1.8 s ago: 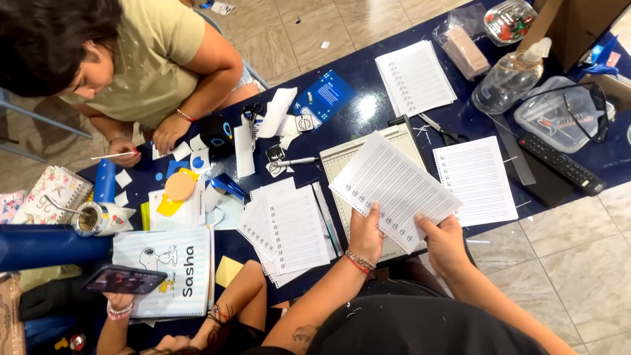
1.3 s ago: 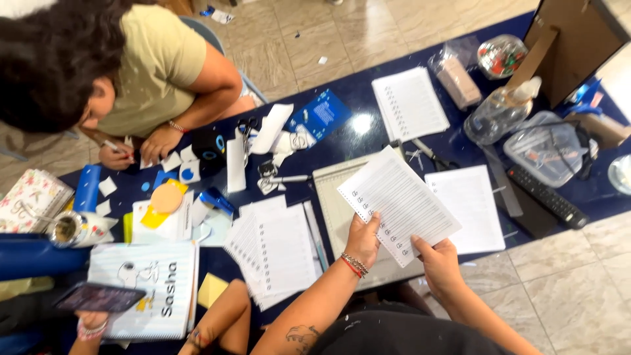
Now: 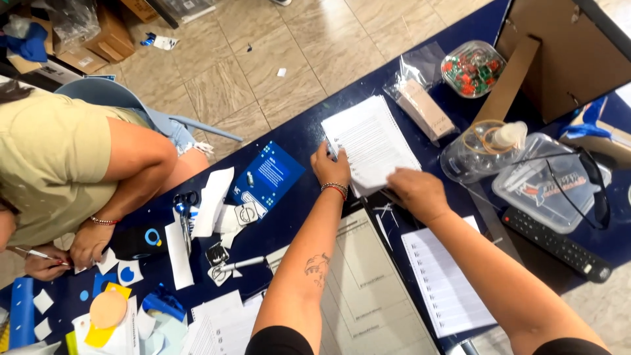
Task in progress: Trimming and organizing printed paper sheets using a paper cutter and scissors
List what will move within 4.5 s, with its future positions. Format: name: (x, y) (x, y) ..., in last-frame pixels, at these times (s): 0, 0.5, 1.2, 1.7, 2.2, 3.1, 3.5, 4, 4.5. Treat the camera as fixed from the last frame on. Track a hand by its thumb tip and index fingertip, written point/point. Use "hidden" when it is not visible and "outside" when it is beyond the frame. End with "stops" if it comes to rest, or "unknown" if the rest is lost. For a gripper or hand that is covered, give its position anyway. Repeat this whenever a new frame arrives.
punched practice sheets with cursive letters: (449, 279) (458, 278) (459, 285) (458, 284) (457, 285) (463, 290) (461, 298) (369, 347) outside
left hand: (341, 150)/(326, 143) (425, 235)/(397, 197) (446, 259)/(450, 231) (465, 234)/(472, 217) (458, 231)/(473, 224) (459, 241)/(465, 244) (417, 287)/(415, 260) outside/(342, 352) outside
right hand: (391, 179)/(390, 183) (475, 310)/(479, 313) (474, 330)/(480, 327) (473, 332)/(481, 326) (472, 330)/(481, 325) (493, 330)/(525, 324) (488, 326)/(494, 317) outside (494, 312)/(519, 301)

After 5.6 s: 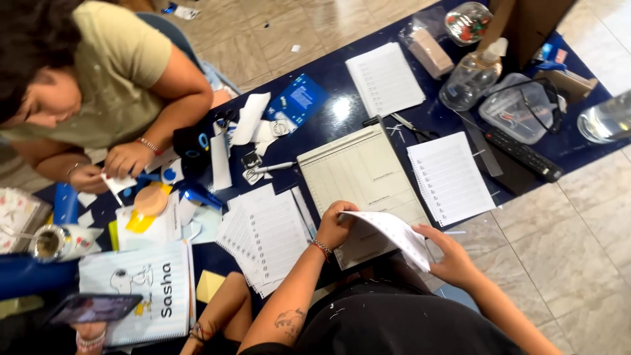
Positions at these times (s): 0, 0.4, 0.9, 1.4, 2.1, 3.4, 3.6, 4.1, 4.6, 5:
punched practice sheets with cursive letters: (390, 235) (382, 218) (382, 212) (382, 208) (388, 185) (382, 180) (375, 183) (364, 189) (378, 174) (376, 173)
paper cutter blade arm with black handle: (416, 192) (416, 192) (416, 192) (416, 192) (416, 192) (416, 192) (416, 192) (426, 190) (444, 165) (442, 178)
left hand: (356, 216)/(359, 212) (351, 222)/(352, 213) (349, 216)/(352, 212) (347, 215)/(349, 209) (346, 208)/(351, 200) (347, 191)/(349, 189) (345, 188)/(345, 186) (338, 192)/(339, 192) (351, 175)/(352, 174) (351, 176)/(349, 175)
right hand: (418, 265)/(413, 229) (409, 221)/(407, 212) (399, 215)/(403, 212) (400, 216)/(402, 210) (396, 216)/(407, 197) (404, 218)/(405, 223) (414, 233)/(421, 220) (458, 255)/(458, 230) (460, 205)/(487, 173) (416, 188)/(426, 175)

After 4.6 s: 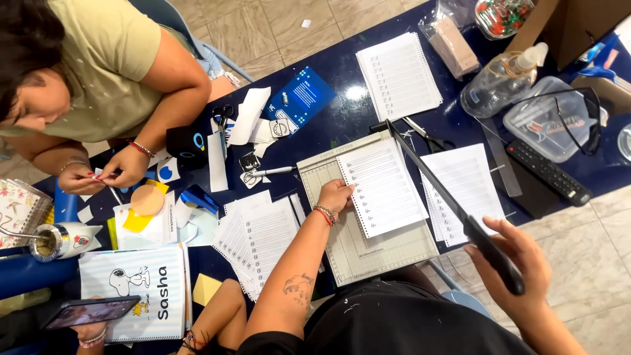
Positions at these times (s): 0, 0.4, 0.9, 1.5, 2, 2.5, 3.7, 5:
left hand: (354, 187)/(355, 186) (354, 187)/(353, 184) (356, 189)/(355, 186) (349, 180)/(344, 177) stops
right hand: (468, 252)/(502, 224) (422, 210)/(435, 194) (421, 204)/(426, 197) (416, 207)/(420, 199) (417, 206)/(421, 198) (417, 206)/(422, 199) (437, 215)/(438, 209) (535, 244)/(500, 234)

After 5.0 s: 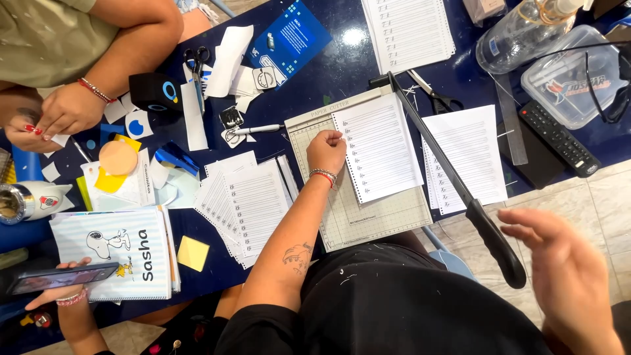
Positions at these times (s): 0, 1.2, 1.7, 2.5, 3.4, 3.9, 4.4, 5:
paper cutter blade arm with black handle: (453, 177) (452, 178) (452, 177) (447, 178) (442, 179) (440, 177) (436, 175) (433, 174)
right hand: (554, 239)/(510, 220) (493, 249)/(489, 223) (493, 247)/(488, 224) (483, 257)/(481, 231) (475, 260)/(474, 232) (472, 264)/(470, 232) (463, 265)/(464, 233) (458, 265)/(458, 235)

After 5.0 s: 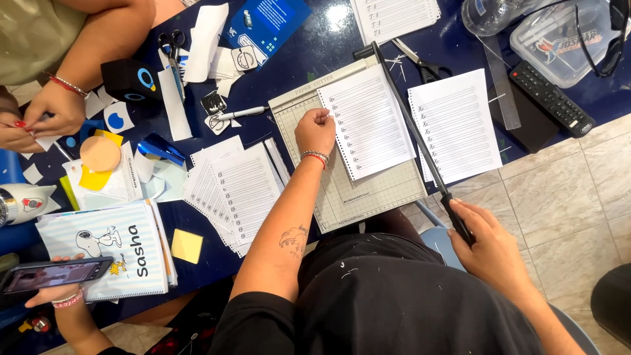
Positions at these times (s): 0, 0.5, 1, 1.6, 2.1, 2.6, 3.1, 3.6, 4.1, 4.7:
left hand: (329, 119)/(330, 114) (331, 118)/(330, 114) (331, 118)/(330, 113) (331, 117)/(330, 114) (389, 144)/(381, 90) (387, 153)/(381, 87) stops
right hand: (452, 235)/(451, 204) (366, 207)/(379, 172) (356, 203)/(382, 164) (358, 204)/(382, 164) (360, 206)/(382, 163) (360, 206)/(382, 163) (432, 215)/(452, 170) (427, 199)/(438, 174) (445, 209)/(449, 179) (465, 160)/(443, 167)

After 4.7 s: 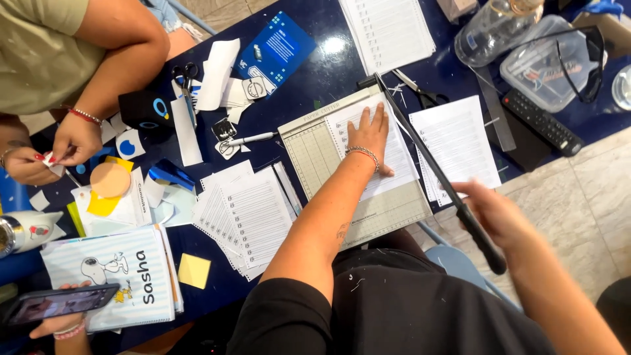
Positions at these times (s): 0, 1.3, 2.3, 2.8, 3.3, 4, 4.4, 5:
punched practice sheets with cursive letters: (372, 147) (372, 147) (368, 146) (368, 146) (369, 145) (371, 152) (382, 166) (392, 202)
punched practice sheets with cursive letters: (456, 150) (456, 150) (442, 162) (439, 163) (441, 159) (450, 162) stops
left hand: (392, 178)/(385, 114) (387, 181)/(385, 116) (389, 177)/(383, 115) (383, 182)/(385, 116) (389, 176)/(384, 114) (364, 155)/(348, 127) (361, 158)/(348, 121) (368, 196)/(354, 164)
right hand: (465, 182)/(445, 189) (443, 180)/(438, 184) (432, 149)/(427, 157) (428, 149)/(428, 154) (447, 160)/(447, 174) (406, 178)/(416, 167) (408, 194)/(418, 186) (405, 222)/(420, 218)

